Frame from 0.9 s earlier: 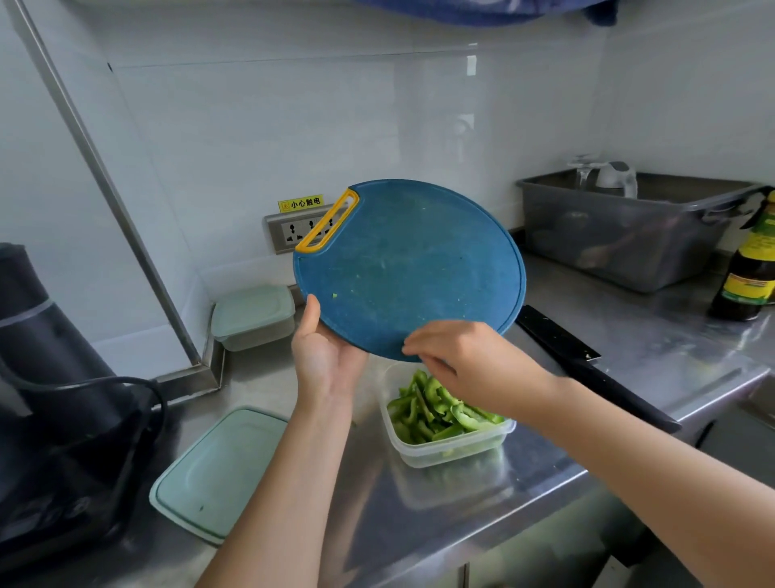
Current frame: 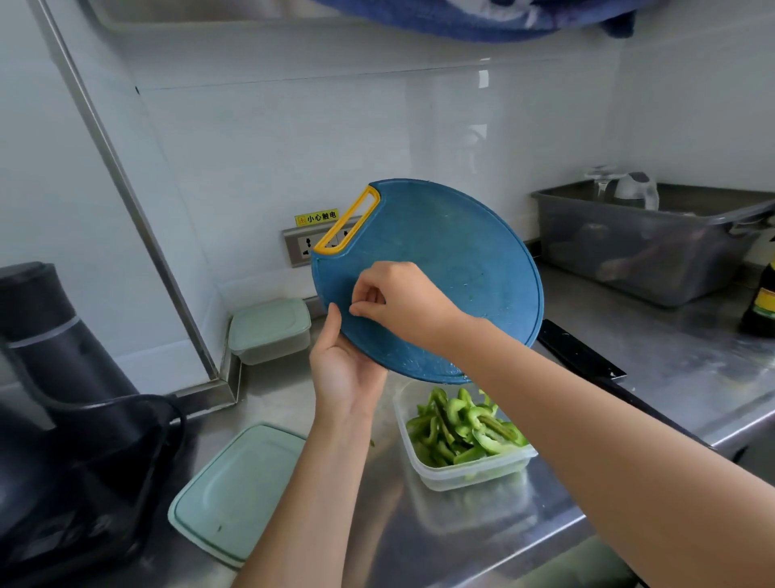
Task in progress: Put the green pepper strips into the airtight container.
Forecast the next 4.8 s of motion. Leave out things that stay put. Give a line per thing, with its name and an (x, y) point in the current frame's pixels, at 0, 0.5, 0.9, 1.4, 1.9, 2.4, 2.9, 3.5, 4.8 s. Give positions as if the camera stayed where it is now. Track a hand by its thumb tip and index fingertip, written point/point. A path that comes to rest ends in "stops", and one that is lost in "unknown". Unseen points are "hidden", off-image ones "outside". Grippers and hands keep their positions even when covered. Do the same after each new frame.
round blue cutting board: (429, 279) (400, 283) (413, 311) (449, 314) (449, 326) (452, 339) stops
pale green square lid: (246, 493) (246, 493) (246, 493) (246, 493) (246, 493) (268, 499) (296, 376) (472, 364) (483, 422)
left hand: (341, 307)/(363, 280) (315, 312)/(328, 285) (352, 318)/(352, 300) (420, 319)/(415, 331) (388, 322)/(380, 343) (328, 514)/(246, 430) (277, 357)/(272, 350) (377, 370)/(388, 369) (406, 428)/(398, 428)
right hand: (352, 305)/(358, 303) (471, 392)/(463, 404) (490, 382)/(476, 384) (512, 396)/(504, 392) (517, 402)/(502, 389) (515, 410)/(503, 398) (517, 407)/(507, 403) (525, 363)/(513, 377) (532, 386)/(541, 413)

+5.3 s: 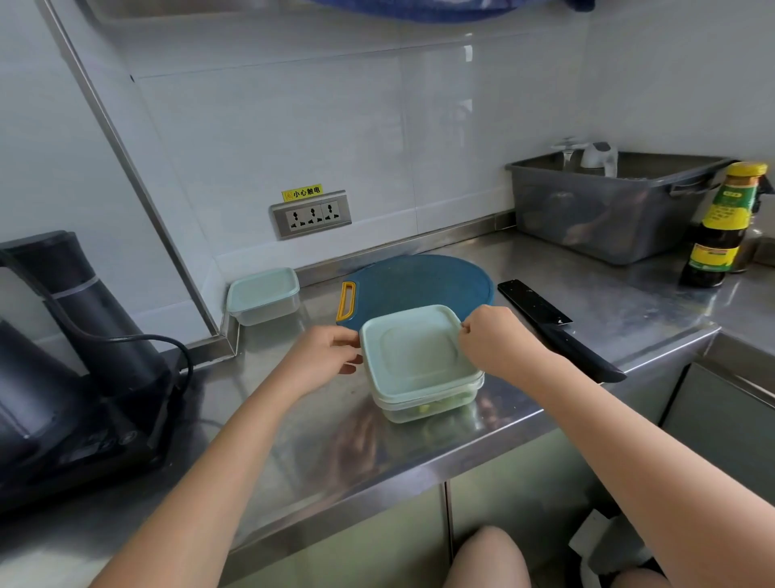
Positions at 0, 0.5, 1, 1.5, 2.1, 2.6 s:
clear container with green pepper strips: (425, 382) (425, 382) (425, 382) (430, 379) (385, 378) (282, 340)
pale green square lid: (420, 352) (419, 352) (428, 343) (430, 339) (380, 346) (275, 315)
left hand: (352, 353)/(368, 339) (437, 394)/(401, 320) (434, 411)/(403, 321) (451, 406)/(419, 331) (434, 402)/(389, 343) (301, 346)/(293, 320)
right hand: (479, 336)/(484, 341) (470, 331)/(478, 345) (452, 319)/(449, 334) (451, 320)/(439, 322) (409, 322)/(400, 336) (414, 323)/(411, 327)

